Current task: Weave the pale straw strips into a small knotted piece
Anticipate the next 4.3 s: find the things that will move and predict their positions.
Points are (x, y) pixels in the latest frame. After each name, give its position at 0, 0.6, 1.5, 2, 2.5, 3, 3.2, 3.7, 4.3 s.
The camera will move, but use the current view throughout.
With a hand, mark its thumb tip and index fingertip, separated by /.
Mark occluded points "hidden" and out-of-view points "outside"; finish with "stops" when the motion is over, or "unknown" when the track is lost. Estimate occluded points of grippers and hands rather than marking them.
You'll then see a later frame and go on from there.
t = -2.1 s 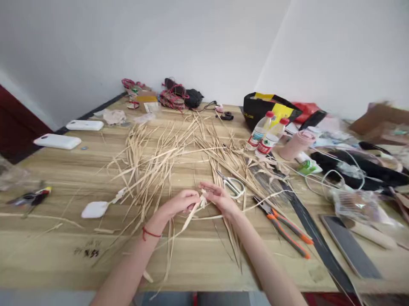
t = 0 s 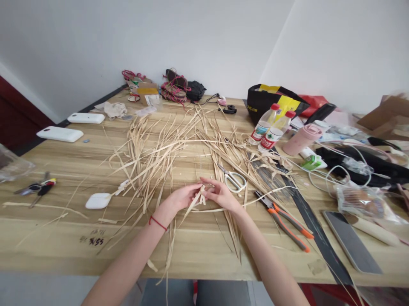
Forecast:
left hand: (205, 186)/(206, 190) (205, 185)/(205, 189) (206, 190)/(203, 197) (202, 192)/(202, 195) (202, 194)/(203, 196) (204, 192)/(203, 196) (206, 193)/(205, 198) (210, 195)/(206, 195) (211, 197)/(212, 198)
right hand: (204, 195)/(200, 179) (202, 196)/(198, 179) (207, 185)/(204, 180) (205, 194)/(203, 177) (205, 197)/(203, 180) (206, 193)/(205, 181) (207, 188)/(207, 182) (206, 188)/(208, 177) (208, 186)/(207, 185)

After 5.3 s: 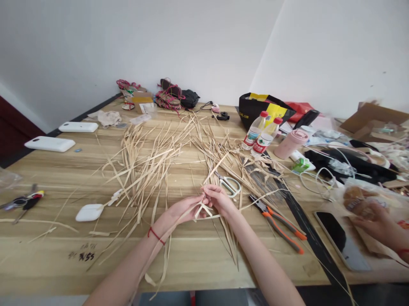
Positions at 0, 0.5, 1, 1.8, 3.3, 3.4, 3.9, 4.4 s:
left hand: (206, 196)/(208, 204) (204, 210)/(208, 208) (204, 206)/(201, 207) (202, 202)/(201, 198) (205, 200)/(200, 196) (205, 199)/(199, 193) (207, 200)/(205, 190) (206, 200)/(203, 192)

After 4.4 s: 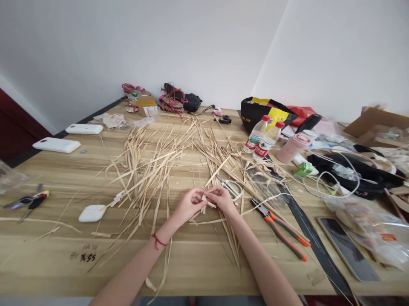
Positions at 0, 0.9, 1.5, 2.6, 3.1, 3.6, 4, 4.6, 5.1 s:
right hand: (206, 194)/(208, 194) (205, 194)/(209, 194) (205, 193)/(209, 193) (205, 195)/(206, 191) (205, 195)/(206, 190) (205, 195)/(206, 190) (224, 185)/(225, 176) (258, 184)/(256, 176) (204, 195)/(202, 194)

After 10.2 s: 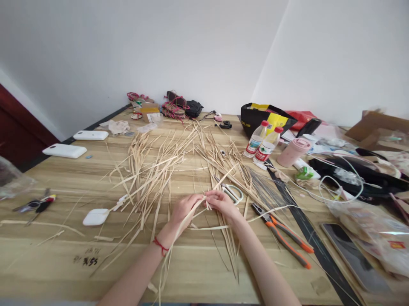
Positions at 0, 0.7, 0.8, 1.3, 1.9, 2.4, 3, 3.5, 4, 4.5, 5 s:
knotted piece of pale straw strips: (206, 201) (202, 209) (202, 209) (202, 208) (205, 203) (204, 204) (204, 204) (200, 207) stops
left hand: (201, 204)/(205, 200) (203, 203)/(203, 208) (203, 203)/(203, 207) (201, 201)/(205, 205) (203, 203)/(203, 202) (202, 201)/(204, 203) (201, 200)/(203, 201) (201, 200)/(197, 195) (201, 200)/(196, 189) (204, 205)/(202, 193) (202, 200)/(200, 193)
right hand: (208, 200)/(207, 195) (203, 208)/(207, 203) (203, 207)/(207, 203) (203, 207)/(204, 203) (207, 202)/(204, 199) (205, 203)/(204, 204) (205, 204)/(205, 203) (201, 209)/(203, 207) (203, 202)/(202, 204) (205, 199)/(206, 199) (204, 200)/(205, 201)

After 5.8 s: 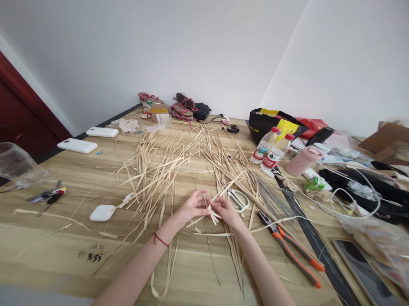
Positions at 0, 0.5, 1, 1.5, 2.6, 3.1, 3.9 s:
left hand: (210, 213)/(208, 193) (210, 211)/(210, 194) (213, 214)/(213, 197) (211, 211)/(208, 192) (201, 200)/(202, 186) (206, 204)/(209, 190) (209, 201)/(205, 196)
right hand: (211, 202)/(213, 204) (212, 201)/(213, 202) (211, 204)/(211, 201) (213, 207)/(212, 200) (211, 206)/(210, 198) (207, 209)/(206, 195) (212, 202)/(211, 198)

